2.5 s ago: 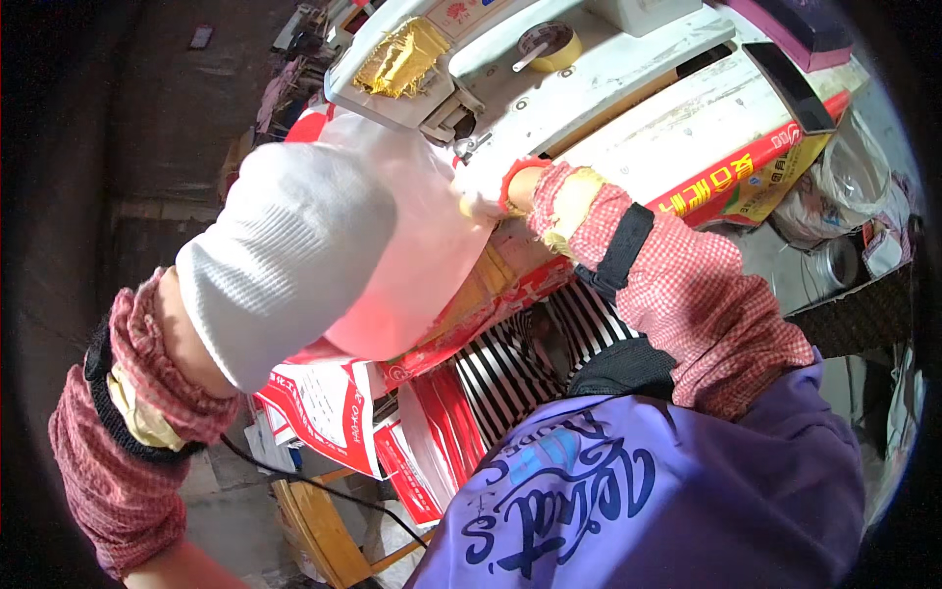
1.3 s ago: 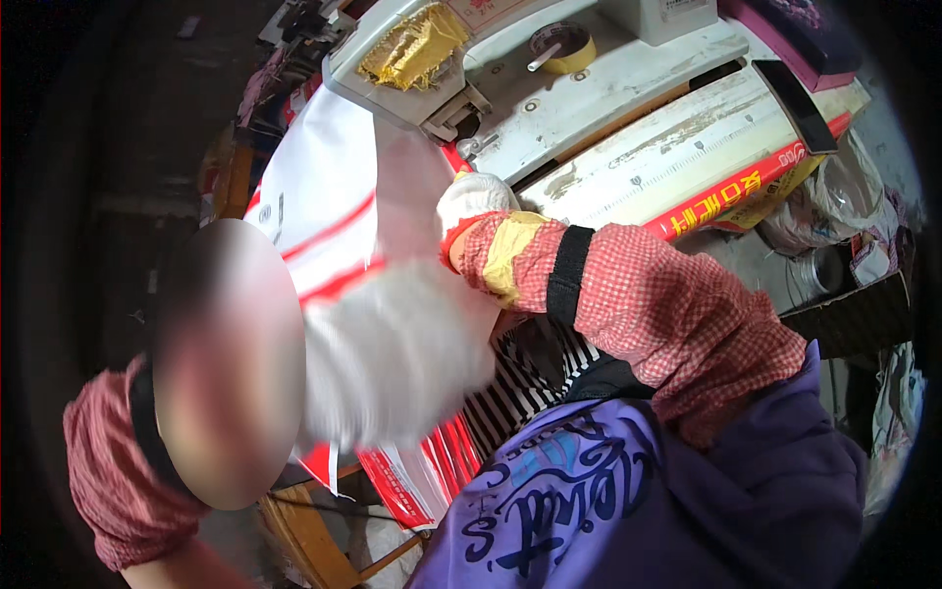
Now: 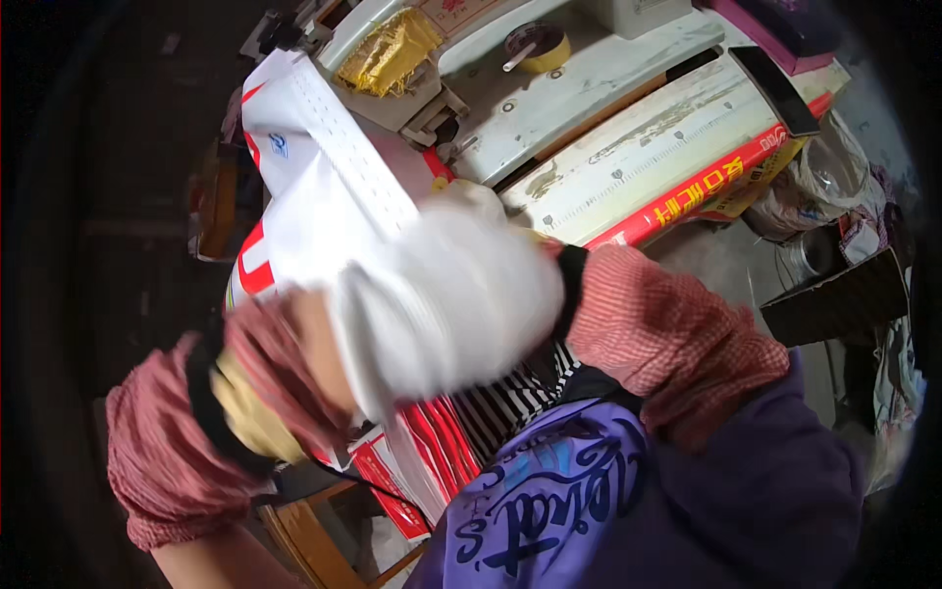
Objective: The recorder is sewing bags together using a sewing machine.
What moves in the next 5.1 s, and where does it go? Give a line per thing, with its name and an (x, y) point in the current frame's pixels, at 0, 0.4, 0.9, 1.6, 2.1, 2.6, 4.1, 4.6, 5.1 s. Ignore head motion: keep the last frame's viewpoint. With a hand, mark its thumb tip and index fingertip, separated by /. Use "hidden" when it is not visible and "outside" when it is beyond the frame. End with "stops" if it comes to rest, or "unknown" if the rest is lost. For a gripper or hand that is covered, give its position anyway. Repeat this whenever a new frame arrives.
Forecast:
white and red LUXI woven bag: (316, 191) (344, 222) (320, 238) (245, 207) (203, 367) (289, 418) (423, 489) (332, 498) (332, 498)
left hand: (499, 305)/(506, 284) (438, 298)/(450, 278) (442, 284)/(434, 268) (404, 200)/(403, 199) (205, 404)/(195, 400) (353, 494)/(360, 476) (526, 539)/(527, 539) (361, 450)/(352, 446) (330, 383)/(331, 386)
right hand: (426, 207)/(417, 228) (481, 260)/(481, 220) (471, 252)/(480, 252) (437, 261)/(437, 265) (332, 312)/(344, 308) (433, 401)/(433, 407) (457, 369)/(457, 360) (421, 421)/(421, 426) (417, 409)/(419, 407)

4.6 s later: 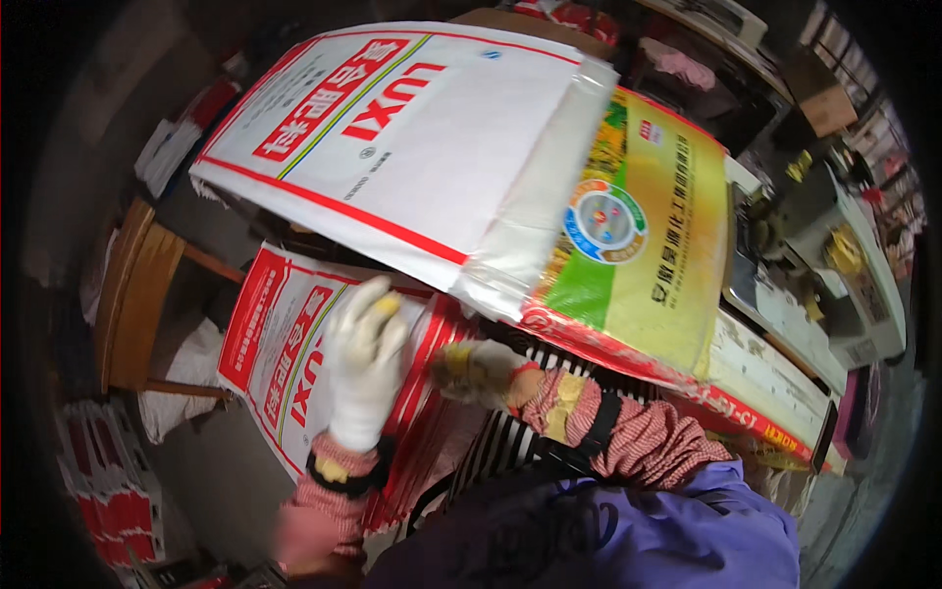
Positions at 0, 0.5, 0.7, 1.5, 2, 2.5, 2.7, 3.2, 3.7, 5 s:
white and red LUXI woven bag: (397, 140) (380, 120) (361, 114) (421, 171) (444, 179) (411, 212) (405, 214) (393, 280) (422, 186) (441, 224)
left hand: (390, 329)/(381, 313) (438, 224)/(428, 226) (427, 170)/(419, 173) (615, 373)/(596, 359) (542, 161)/(520, 181) (530, 463)/(529, 456) (570, 466)/(573, 457) (680, 207)/(674, 205) (732, 51)/(724, 46) (738, 69)/(732, 60)
right hand: (445, 354)/(437, 358) (528, 369)/(515, 363) (550, 311)/(527, 308) (638, 282)/(633, 294) (662, 316)/(665, 326) (672, 187)/(658, 176) (666, 191)/(639, 183) (609, 266)/(593, 225) (500, 331)/(502, 292) (677, 286)/(680, 269)

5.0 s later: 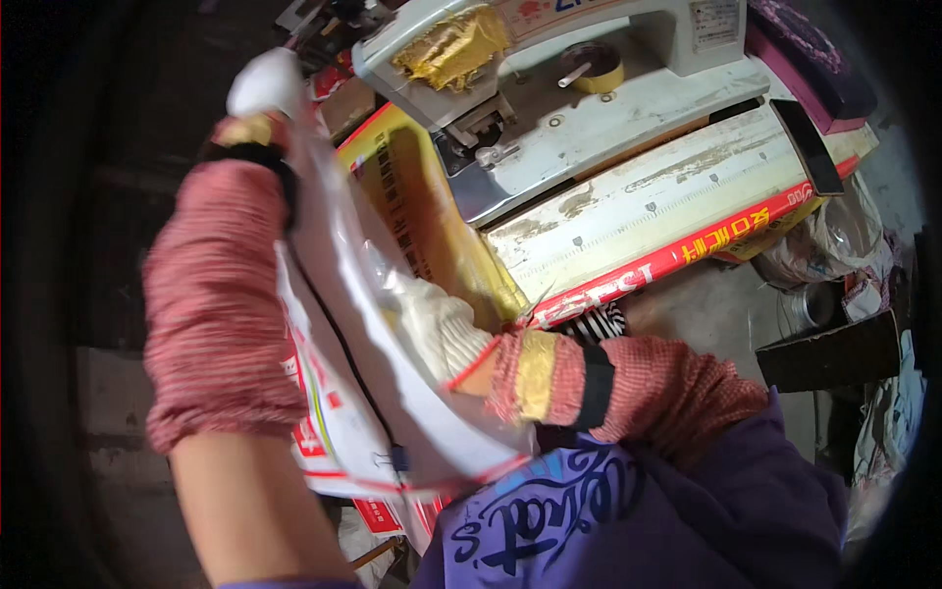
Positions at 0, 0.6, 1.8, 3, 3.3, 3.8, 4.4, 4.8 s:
white and red LUXI woven bag: (361, 346) (447, 335) (408, 277) (362, 267) (361, 231) (347, 288) (356, 308) (339, 216)
left hand: (284, 89)/(279, 89) (392, 160)/(396, 156) (352, 119)/(352, 104) (412, 249)/(389, 258) (418, 417)/(348, 381) (510, 487)/(505, 481) (508, 479)/(506, 467) (415, 387)/(428, 354)
right hand: (380, 311)/(383, 288) (557, 334)/(559, 332) (458, 200)/(467, 198) (461, 207)/(458, 204) (458, 211)/(457, 206) (479, 340)/(478, 326) (491, 264)/(491, 228) (448, 236)/(455, 225)

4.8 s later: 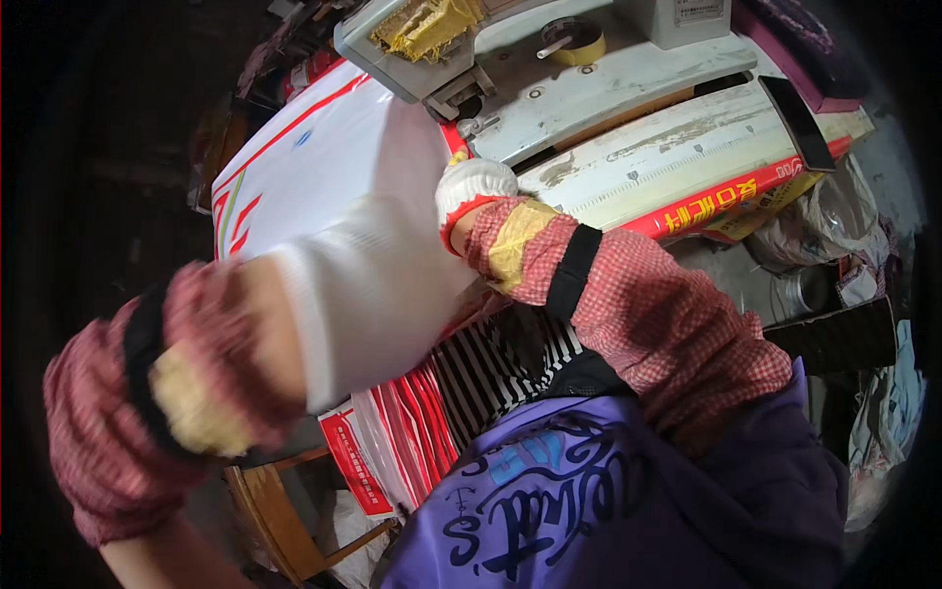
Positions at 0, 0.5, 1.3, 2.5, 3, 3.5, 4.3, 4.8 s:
white and red LUXI woven bag: (339, 177) (288, 145) (302, 234) (318, 141) (304, 145) (238, 182) (301, 296) (212, 283)
left hand: (403, 345)/(419, 312) (431, 323)/(419, 283) (425, 423)/(422, 406) (408, 340)/(403, 327) (457, 164)/(453, 174) (254, 321)/(253, 309) (252, 420)/(261, 401) (191, 393)/(201, 389)
right hand: (448, 201)/(455, 192) (451, 241)/(454, 224) (416, 189)/(427, 185) (464, 244)/(465, 234) (456, 167)/(460, 169) (385, 212)/(379, 193) (277, 139)/(281, 115) (193, 146)/(164, 145)

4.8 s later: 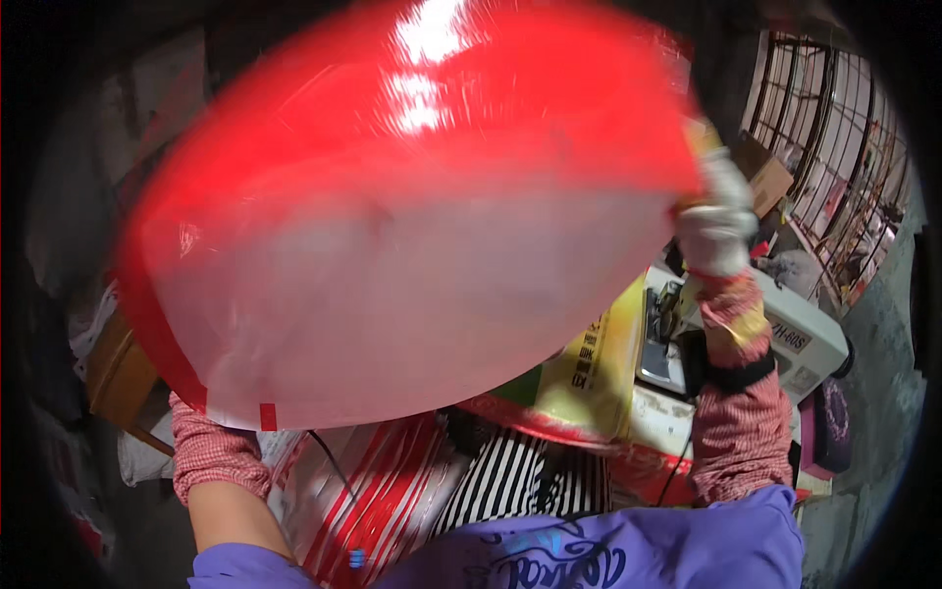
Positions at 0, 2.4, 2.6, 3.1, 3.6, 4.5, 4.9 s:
white and red LUXI woven bag: (412, 191) (491, 286) (454, 273) stops
left hand: (277, 206)/(291, 218) (496, 423)/(503, 399) (487, 382)/(486, 356) (485, 319)/(480, 293) (517, 431)/(499, 424) outside unknown
right hand: (674, 213)/(670, 183) (665, 470)/(659, 448) (676, 470)/(668, 450) (684, 455)/(674, 430) (688, 474)/(672, 451) (697, 489)/(683, 464) outside

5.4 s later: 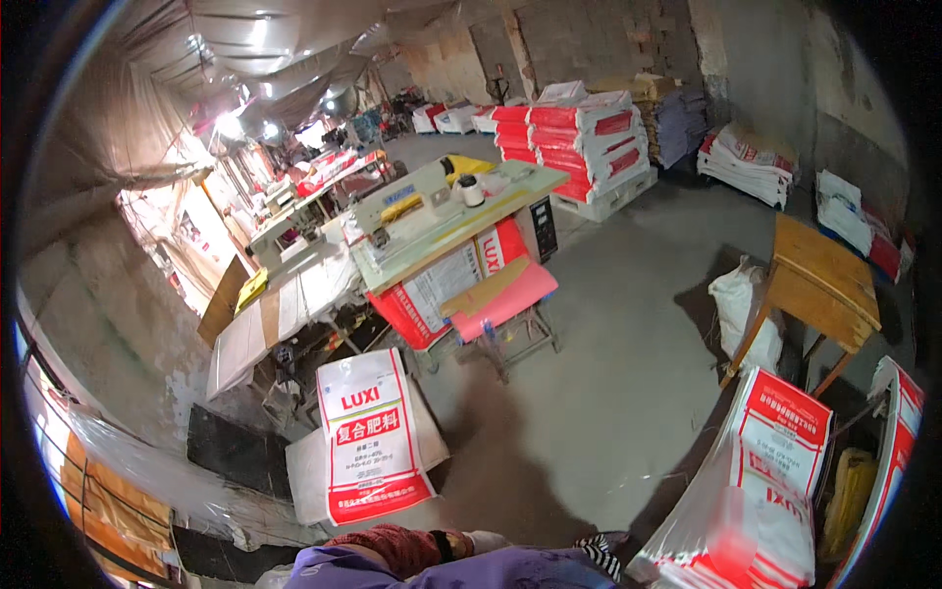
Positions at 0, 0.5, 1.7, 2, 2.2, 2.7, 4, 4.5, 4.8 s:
stack of red and white woven bags: (743, 530) (743, 530) (734, 549) (730, 547) (731, 543) stops
left hand: (512, 554)/(515, 553) (668, 493)/(661, 489) (752, 510)/(747, 522) (750, 529)/(739, 538) (746, 529)/(742, 536) (714, 537)/(704, 551) (700, 547)/(686, 554) (717, 540)/(709, 549) (725, 534)/(719, 543)
right hand: (749, 524)/(762, 503) (804, 502)/(814, 483) (714, 508)/(706, 518) (727, 512)/(714, 526) (734, 519)/(727, 517) (745, 503)/(740, 504) (725, 522)/(724, 522) (723, 524)/(718, 526) (701, 536)/(688, 543)

